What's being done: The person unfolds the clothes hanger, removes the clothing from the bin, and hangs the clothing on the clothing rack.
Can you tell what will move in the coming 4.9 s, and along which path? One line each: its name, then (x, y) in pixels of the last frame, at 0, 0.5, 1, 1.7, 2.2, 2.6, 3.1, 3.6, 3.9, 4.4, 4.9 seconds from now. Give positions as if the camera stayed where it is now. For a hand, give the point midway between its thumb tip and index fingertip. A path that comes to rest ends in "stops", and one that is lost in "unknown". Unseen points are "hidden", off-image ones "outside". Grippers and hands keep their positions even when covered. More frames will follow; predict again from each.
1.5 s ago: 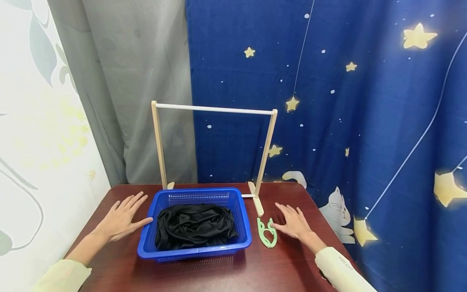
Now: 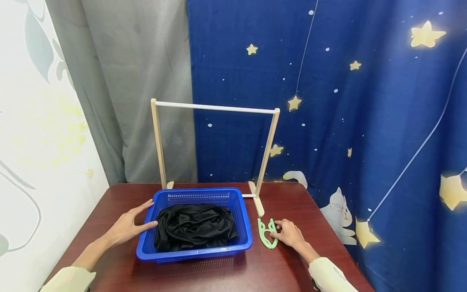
green folding clothes hanger: (267, 234) (267, 235) (268, 232) (267, 227) (268, 219) (265, 212) (260, 206) (255, 202) (250, 202) (244, 200) (237, 199)
right hand: (269, 229) (269, 230) (268, 227) (268, 220) (269, 213) (267, 202) (261, 196) (256, 193) (251, 192) (245, 189) (238, 189)

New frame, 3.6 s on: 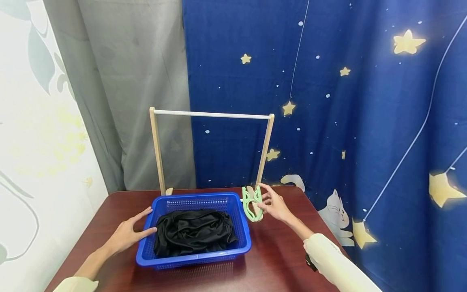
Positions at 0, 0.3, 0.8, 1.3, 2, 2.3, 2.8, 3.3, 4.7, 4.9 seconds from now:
green folding clothes hanger: (252, 205) (248, 205) (241, 203) (235, 202) (223, 204) (219, 205) (213, 206) (210, 207) (207, 211) (207, 211)
left hand: (149, 219) (149, 219) (149, 219) (150, 220) (165, 211) (176, 206) (190, 200) (194, 202) (195, 198) (197, 198)
right hand: (254, 196) (249, 195) (243, 193) (236, 192) (224, 192) (221, 194) (214, 194) (211, 196) (205, 197) (206, 199)

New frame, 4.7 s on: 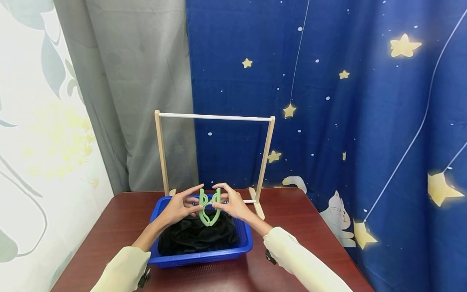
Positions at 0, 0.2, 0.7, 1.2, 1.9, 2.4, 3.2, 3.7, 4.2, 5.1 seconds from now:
green folding clothes hanger: (209, 210) (210, 211) (210, 214) (210, 215) (210, 208) (210, 210) (208, 207) (207, 205) (207, 203) (208, 199)
left hand: (198, 198) (199, 197) (192, 202) (183, 208) (182, 210) (182, 211) (179, 210) (179, 209) stops
right hand: (208, 197) (209, 198) (213, 198) (219, 195) (223, 189) (223, 190) (227, 194) (228, 201) (227, 205) (224, 207)

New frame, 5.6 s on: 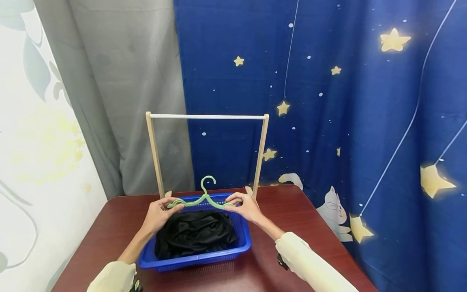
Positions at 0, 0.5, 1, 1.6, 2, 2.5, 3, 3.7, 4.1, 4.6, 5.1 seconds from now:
left hand: (177, 205) (178, 206) (177, 207) (180, 206) (181, 206) (182, 208) (184, 210) (185, 209) (184, 207) (188, 208) (196, 207)
right hand: (221, 205) (222, 204) (216, 201) (203, 198) (202, 199) (201, 202) (202, 204) stops

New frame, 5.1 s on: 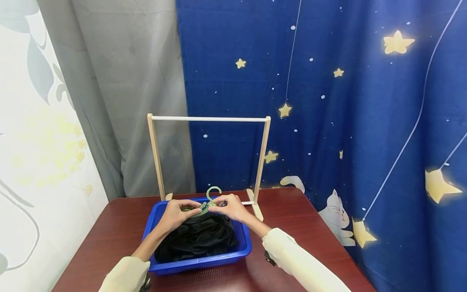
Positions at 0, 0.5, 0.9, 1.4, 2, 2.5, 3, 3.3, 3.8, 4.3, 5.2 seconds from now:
left hand: (197, 209) (200, 207) (197, 205) (188, 203) (174, 204) (166, 206) (159, 210) (155, 214) (153, 220) (154, 221) (167, 215)

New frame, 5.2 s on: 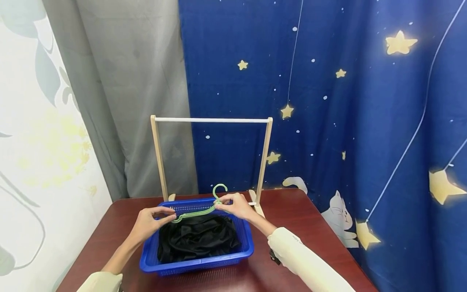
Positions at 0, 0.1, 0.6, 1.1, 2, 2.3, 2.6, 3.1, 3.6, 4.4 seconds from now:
green folding clothes hanger: (217, 201) (217, 201) (215, 202) (209, 203) (202, 207) (201, 208) stops
left hand: (169, 215) (172, 216) (178, 214) (190, 212) (196, 213) stops
right hand: (211, 206) (211, 206) (208, 206) (203, 207) (198, 209) (197, 210) (197, 209) (200, 212) (205, 214) (211, 213)

